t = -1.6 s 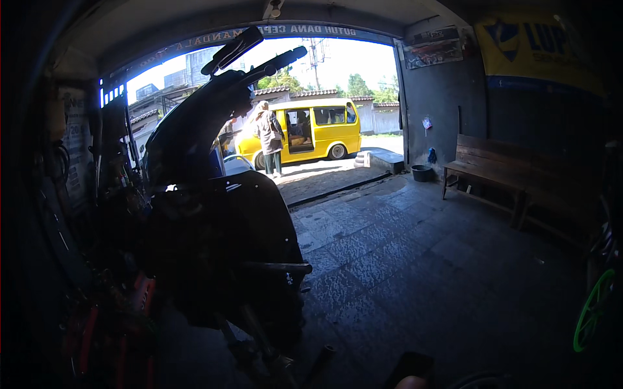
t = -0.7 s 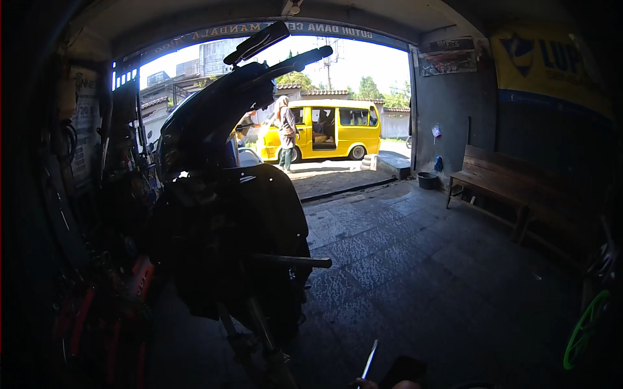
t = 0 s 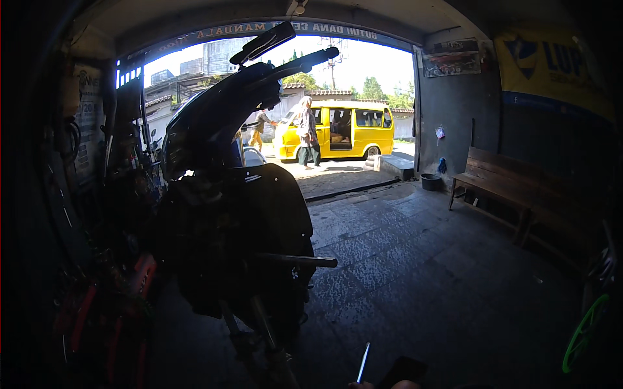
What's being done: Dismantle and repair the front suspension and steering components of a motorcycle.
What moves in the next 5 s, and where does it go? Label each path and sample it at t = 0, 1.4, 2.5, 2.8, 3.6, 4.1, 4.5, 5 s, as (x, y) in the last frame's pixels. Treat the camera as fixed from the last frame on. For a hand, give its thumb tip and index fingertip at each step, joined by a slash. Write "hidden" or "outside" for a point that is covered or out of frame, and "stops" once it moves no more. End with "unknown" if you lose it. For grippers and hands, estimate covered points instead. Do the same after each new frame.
left hand: outside (297, 363)/(287, 364) (347, 272)/(314, 233) (353, 265)/(328, 247) (359, 264)/(336, 260) (364, 268)/(340, 261) (368, 267)/(343, 261) (374, 266)/(347, 260)
right hand: (352, 383)/(348, 385) (347, 384)/(347, 386) (349, 387)/outside (351, 387)/outside (356, 386)/(354, 388) (352, 385)/(350, 387) (355, 387)/outside outside

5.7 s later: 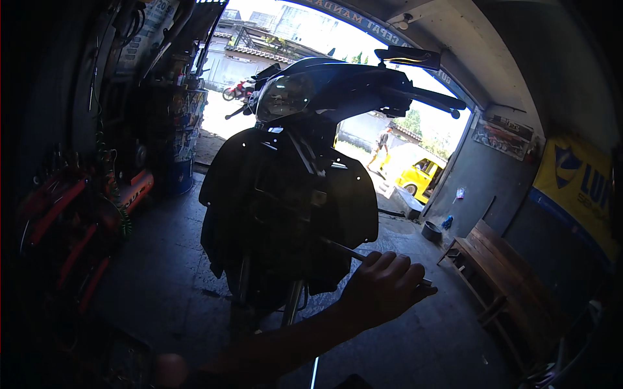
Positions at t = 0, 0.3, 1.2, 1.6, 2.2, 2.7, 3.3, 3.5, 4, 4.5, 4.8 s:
long chrome pipe: (314, 375) (323, 378) (393, 252) (407, 228) (390, 249) (382, 249) (382, 249) (400, 219) (383, 241) (436, 257) (499, 308)
left hand: (432, 290)/(411, 279) (437, 289)/(418, 278) (431, 280)/(425, 266) (436, 285)/(422, 270) (431, 284)/(417, 269) (430, 280)/(415, 268) (430, 277)/(414, 266) (428, 278)/(411, 267) (426, 279)/(411, 265) (420, 281)/(406, 266) (396, 271)/(384, 259)
right hand: (324, 385)/(323, 387) (344, 372)/(343, 374) (409, 280)/(413, 272) (410, 254)/(420, 254) (408, 251)/(416, 251) (402, 264)/(414, 261) (405, 255)/(414, 254) (402, 247)/(410, 245) (399, 261)/(406, 257) (417, 282)/(424, 283) (481, 302)/(475, 312)

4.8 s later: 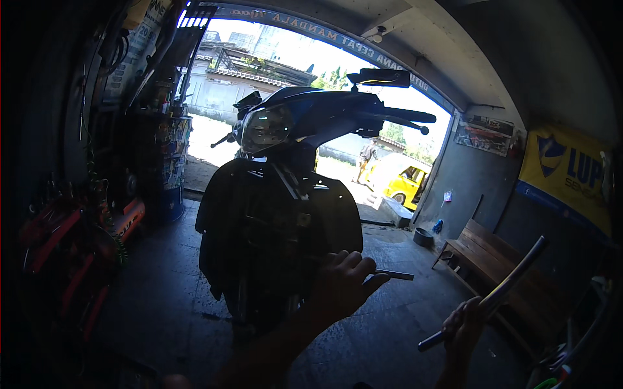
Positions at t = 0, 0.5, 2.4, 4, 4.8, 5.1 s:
L-shaped steel socket wrench: (360, 268) (363, 266) (363, 266) (340, 256) (378, 255) (367, 255)
long chrome pipe: (489, 301) (499, 309) (309, 358) hidden hidden hidden
left hand: (382, 279)/(370, 269) (325, 332)/(308, 313) (286, 344)/(286, 351) (143, 384)/(136, 386) outside outside
right hand: (469, 297)/(465, 308) (533, 290)/(515, 294) (309, 383)/(312, 380) (341, 261)/(351, 257) (371, 252)/(379, 250) (389, 245)/(391, 241)

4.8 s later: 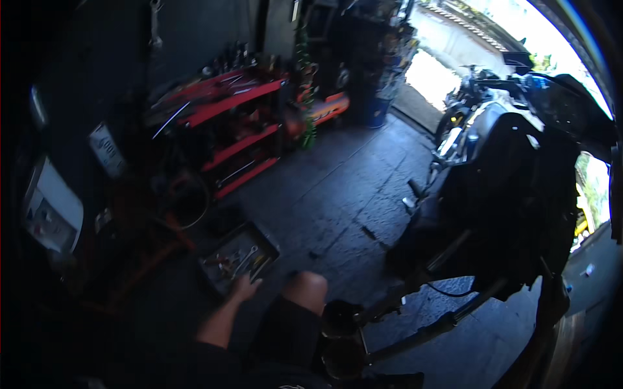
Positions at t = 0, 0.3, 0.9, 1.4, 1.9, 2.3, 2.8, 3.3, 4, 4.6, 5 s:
L-shaped steel socket wrench: (547, 274) (542, 269) (533, 259) (535, 265) (528, 259) (526, 269) (526, 279) (495, 281) (547, 294) (204, 312) (185, 336)
long chrome pipe: hidden hidden hidden hidden hidden hidden outside (498, 311) outside outside (277, 317)
left hand: (253, 283)/(243, 279) (251, 289)/(241, 290) (262, 253)/(255, 247) (266, 230)/(259, 222) (299, 223)/(287, 211) (409, 322)/(407, 307) (542, 305)/(539, 287) (517, 302)/(505, 286) (564, 301)/(553, 296) (205, 324)/(192, 320) (126, 381)/(118, 384)
right hand: (543, 268)/(547, 270) (552, 270)/(555, 268) (528, 266)/(538, 276) (529, 266)/(536, 274) (530, 264)/(539, 266) (490, 325)/(498, 316) outside (485, 328)/(476, 326) outside outside (263, 332)/(262, 338)

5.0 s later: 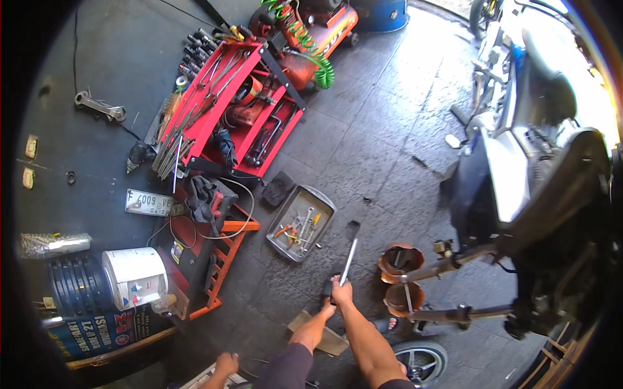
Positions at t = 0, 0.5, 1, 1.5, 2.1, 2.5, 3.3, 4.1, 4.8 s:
L-shaped steel socket wrench: (272, 318) (263, 336) (514, 366) (568, 263) (577, 254) (582, 241) (581, 247) (580, 244) (570, 219)
long chrome pipe: (346, 271) (308, 256) (308, 256) (308, 256) (308, 256) (308, 256) (308, 256) hidden hidden
left hand: (238, 354)/(232, 358) (258, 340)/(252, 344) (342, 327)/(344, 307) (449, 323)/(444, 306) (453, 314)/(447, 297) (452, 310)/(445, 294) (468, 292)/(458, 282) unknown
right hand: (337, 281)/(336, 285) (294, 320)/(295, 303) (509, 374)/(505, 368) (590, 258)/(580, 257) (592, 256)/(598, 245) (601, 244)/(600, 240) (604, 251)/(604, 238) (605, 255)/(600, 235) (590, 218)/(572, 228)

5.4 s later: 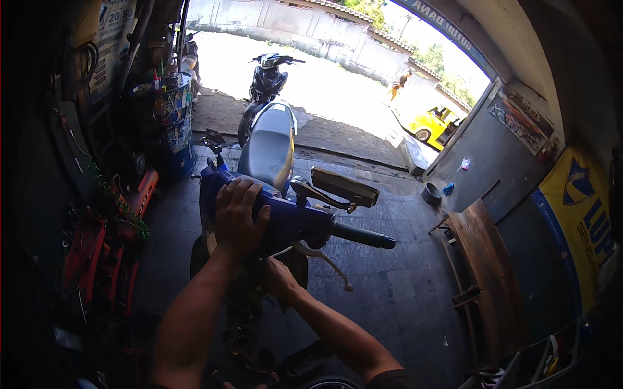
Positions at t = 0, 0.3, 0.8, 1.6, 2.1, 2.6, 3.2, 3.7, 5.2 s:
right hand: (257, 276)/(258, 262) (261, 277)/(264, 259) (263, 274)/(269, 260) (260, 265)/(263, 264) (266, 265)/(267, 261) (274, 266)/(273, 261) (284, 253)/(272, 257) (275, 255)/(269, 263) (268, 271)/(267, 254)

